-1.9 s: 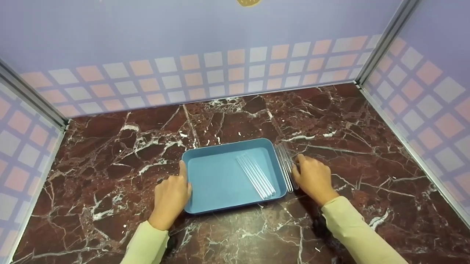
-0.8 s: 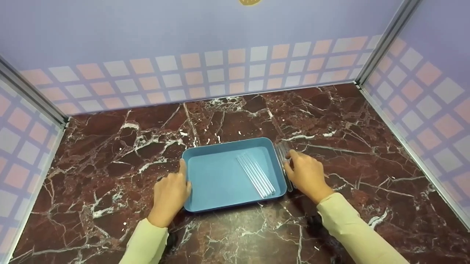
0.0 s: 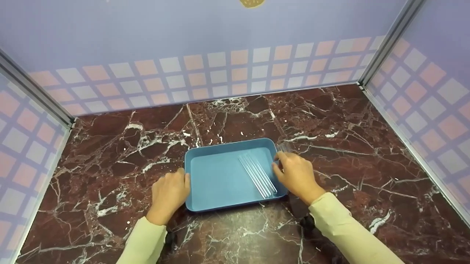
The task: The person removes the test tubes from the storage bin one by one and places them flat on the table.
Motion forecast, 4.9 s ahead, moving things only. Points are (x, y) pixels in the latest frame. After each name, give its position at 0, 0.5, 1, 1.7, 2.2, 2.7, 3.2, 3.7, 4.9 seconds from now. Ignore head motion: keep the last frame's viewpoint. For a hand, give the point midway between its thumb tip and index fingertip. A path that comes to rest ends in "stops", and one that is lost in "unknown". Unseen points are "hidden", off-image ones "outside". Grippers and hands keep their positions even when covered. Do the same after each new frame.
right hand: (272, 159) (266, 165) (263, 168) (262, 170) (262, 171) (263, 172) (262, 173) (263, 171) (266, 166)

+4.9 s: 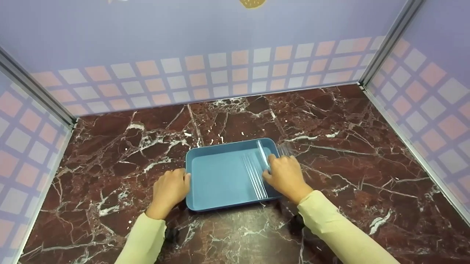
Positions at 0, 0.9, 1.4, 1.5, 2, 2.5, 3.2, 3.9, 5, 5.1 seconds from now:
clear glass test tube: (267, 164) (272, 162) (275, 160) (275, 160) (278, 160) (281, 160) (285, 161) (292, 161) (298, 163) (297, 163)
right hand: (267, 166) (273, 163) (273, 161) (274, 160) (277, 160) (281, 160) (284, 161) (291, 161) (296, 163) (297, 163)

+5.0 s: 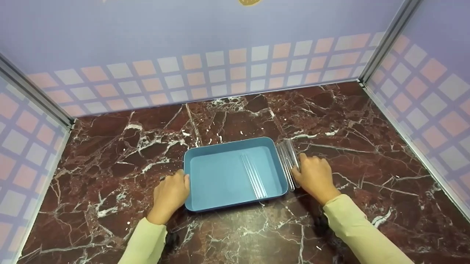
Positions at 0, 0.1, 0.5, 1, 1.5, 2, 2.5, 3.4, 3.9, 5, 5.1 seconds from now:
right hand: (296, 162) (296, 162) (296, 162) (298, 162) (300, 162) (301, 161) (301, 161) (298, 158) (296, 156) (285, 156) (285, 156)

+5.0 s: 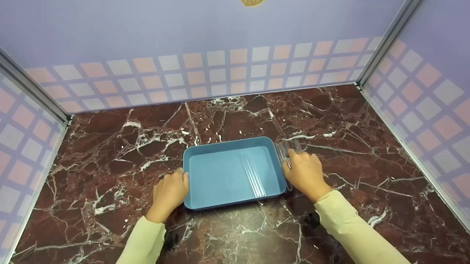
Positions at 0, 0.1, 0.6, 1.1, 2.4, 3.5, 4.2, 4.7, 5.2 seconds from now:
right hand: (284, 156) (284, 156) (279, 157) (274, 157) (260, 163) (252, 170) (249, 172) (254, 174) (253, 174)

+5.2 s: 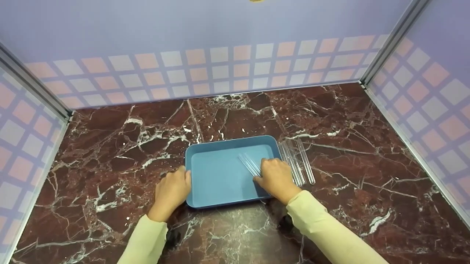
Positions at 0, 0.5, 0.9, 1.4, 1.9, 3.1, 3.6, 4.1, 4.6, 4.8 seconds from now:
clear glass test tube: (258, 172) (258, 172) (260, 169) (262, 164) (265, 163) (272, 161) (275, 159) (279, 158) (283, 158) (285, 158)
right hand: (256, 173) (257, 172) (257, 168) (259, 163) (261, 161) (268, 159) (271, 157) (274, 156) (278, 155) (280, 155)

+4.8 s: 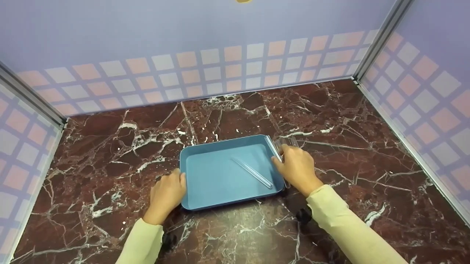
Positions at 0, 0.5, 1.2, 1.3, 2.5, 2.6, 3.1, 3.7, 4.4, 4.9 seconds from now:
clear glass test tube: (278, 157) (282, 157) (286, 157) (287, 157) (297, 156) (298, 156) (299, 156) stops
right hand: (273, 154) (277, 154) (282, 154) (283, 153) (292, 152) (292, 152) (293, 151) (293, 151) (284, 150) (273, 153)

